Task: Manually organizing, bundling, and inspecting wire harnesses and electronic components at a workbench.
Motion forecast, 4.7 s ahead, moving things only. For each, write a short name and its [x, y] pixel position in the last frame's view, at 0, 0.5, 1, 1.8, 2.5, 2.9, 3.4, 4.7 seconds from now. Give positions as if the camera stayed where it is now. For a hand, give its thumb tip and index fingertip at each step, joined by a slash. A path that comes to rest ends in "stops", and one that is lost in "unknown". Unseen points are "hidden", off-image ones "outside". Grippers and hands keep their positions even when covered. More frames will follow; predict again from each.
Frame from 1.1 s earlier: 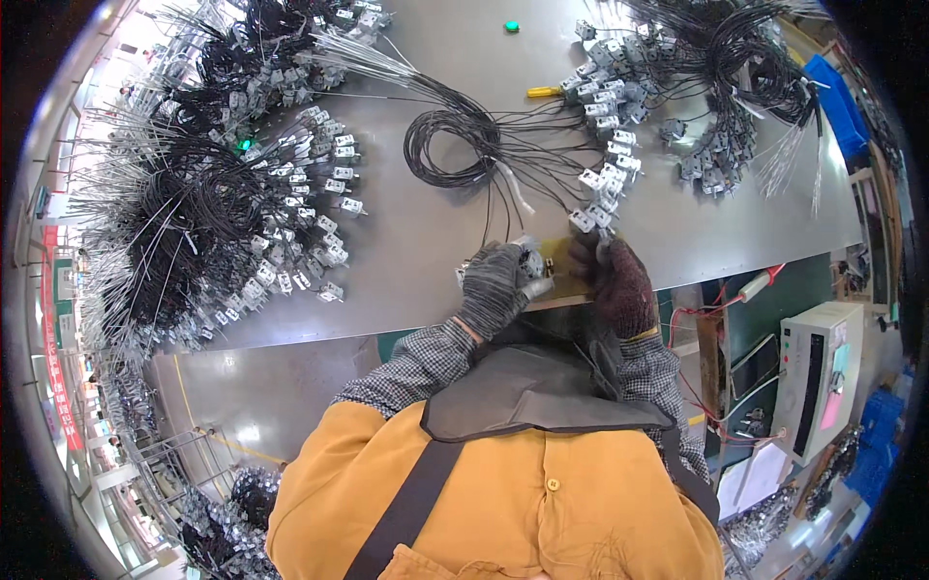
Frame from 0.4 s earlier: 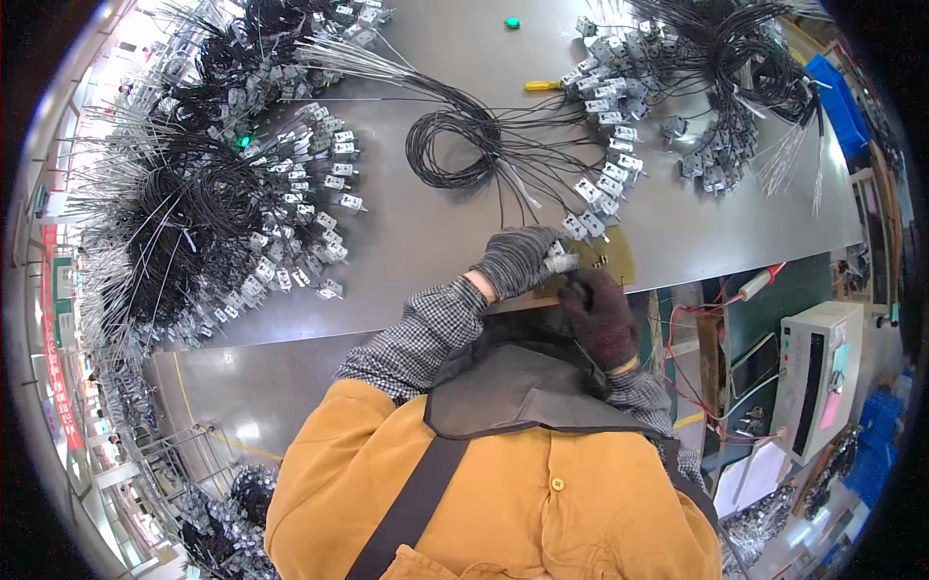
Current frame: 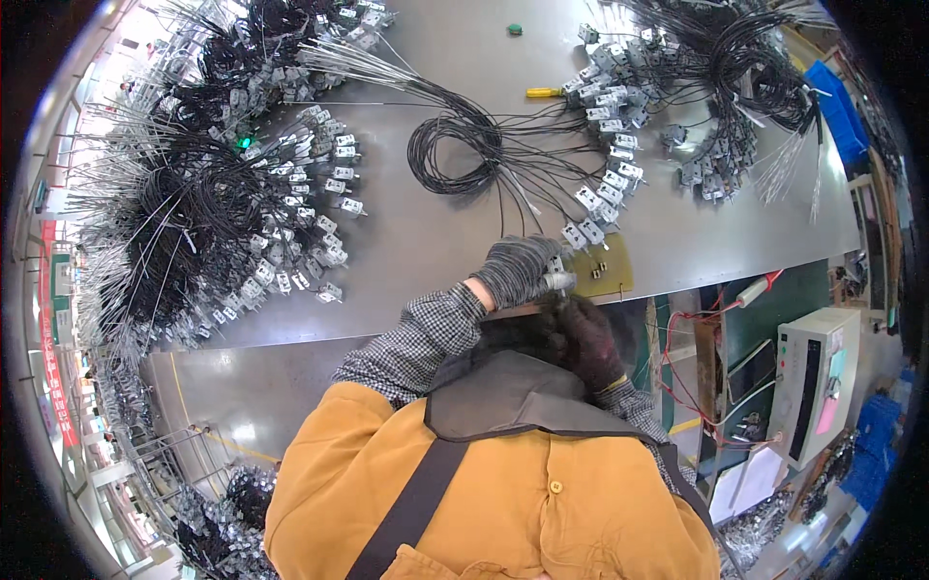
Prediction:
metal thermostat switch with black lead: [556, 267] [561, 265] [564, 263] [562, 253] [584, 248] stops
metal thermostat switch with black lead: hidden hidden hidden hidden [537, 258] [550, 266] [557, 259] [568, 253]
right hand: [557, 314]/[558, 302] [565, 304]/[573, 293] [567, 311]/[576, 294] [569, 309]/[572, 290] [597, 256]/[579, 246] [586, 295]/[589, 288] [566, 301]/[574, 285] [573, 316]/[575, 304]

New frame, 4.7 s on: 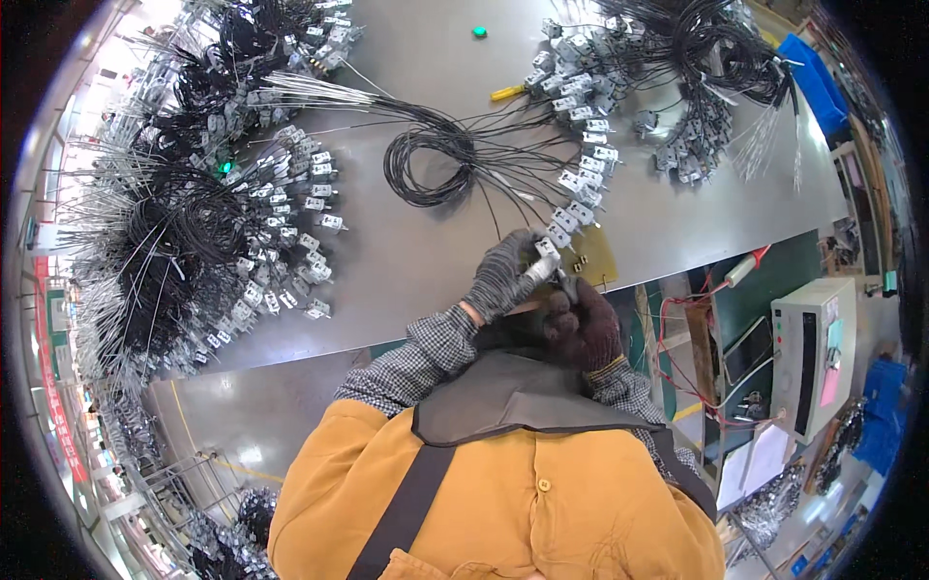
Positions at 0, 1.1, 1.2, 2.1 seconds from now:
right hand: [557, 311]/[559, 299] [555, 296]/[563, 277] stops

